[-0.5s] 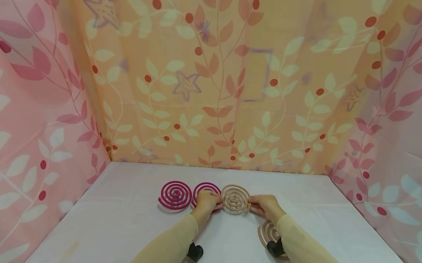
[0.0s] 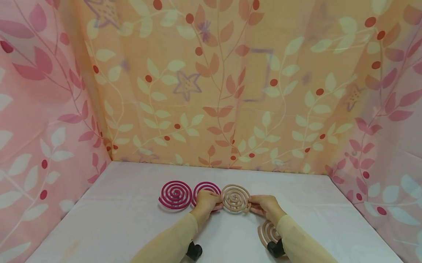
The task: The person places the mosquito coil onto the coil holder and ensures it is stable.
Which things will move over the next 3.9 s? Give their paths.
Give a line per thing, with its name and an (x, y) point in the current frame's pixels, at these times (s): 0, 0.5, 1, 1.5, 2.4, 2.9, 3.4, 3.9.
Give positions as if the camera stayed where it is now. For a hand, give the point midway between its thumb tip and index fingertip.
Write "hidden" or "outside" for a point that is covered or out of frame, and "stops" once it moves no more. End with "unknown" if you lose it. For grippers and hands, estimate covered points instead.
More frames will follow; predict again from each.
left hand: (222, 201) (221, 200) (220, 202) (223, 205) (234, 212) (240, 216) (243, 219) (250, 224)
right hand: (248, 200) (251, 200) (258, 199) (268, 201) (287, 212) (296, 219) (301, 227) (302, 232)

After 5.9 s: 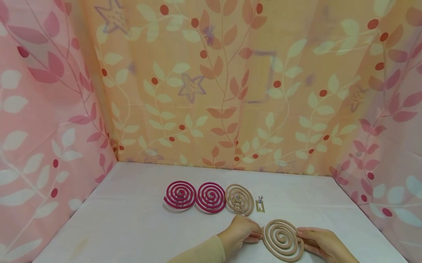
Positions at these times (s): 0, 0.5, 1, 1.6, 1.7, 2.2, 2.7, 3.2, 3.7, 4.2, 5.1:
beige spiral mosquito coil: (283, 239) (278, 236) (270, 237) (265, 241) (265, 241) (263, 232) (262, 218) (261, 214) (259, 209) (261, 205) (264, 200)
left hand: (262, 233) (259, 231) (251, 221) (253, 228) (253, 228) (249, 220) (247, 212) (245, 209) (245, 206) (247, 204) (251, 202)
right hand: (297, 234) (289, 226) (276, 222) (266, 223) (265, 222) (270, 215) (274, 224) (275, 222) (273, 218) (274, 215) (279, 206)

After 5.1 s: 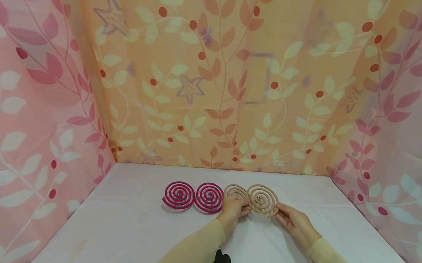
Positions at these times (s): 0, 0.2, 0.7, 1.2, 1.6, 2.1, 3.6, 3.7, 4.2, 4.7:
right hand: (277, 206) (277, 204) (277, 200) (275, 197) (273, 199) stops

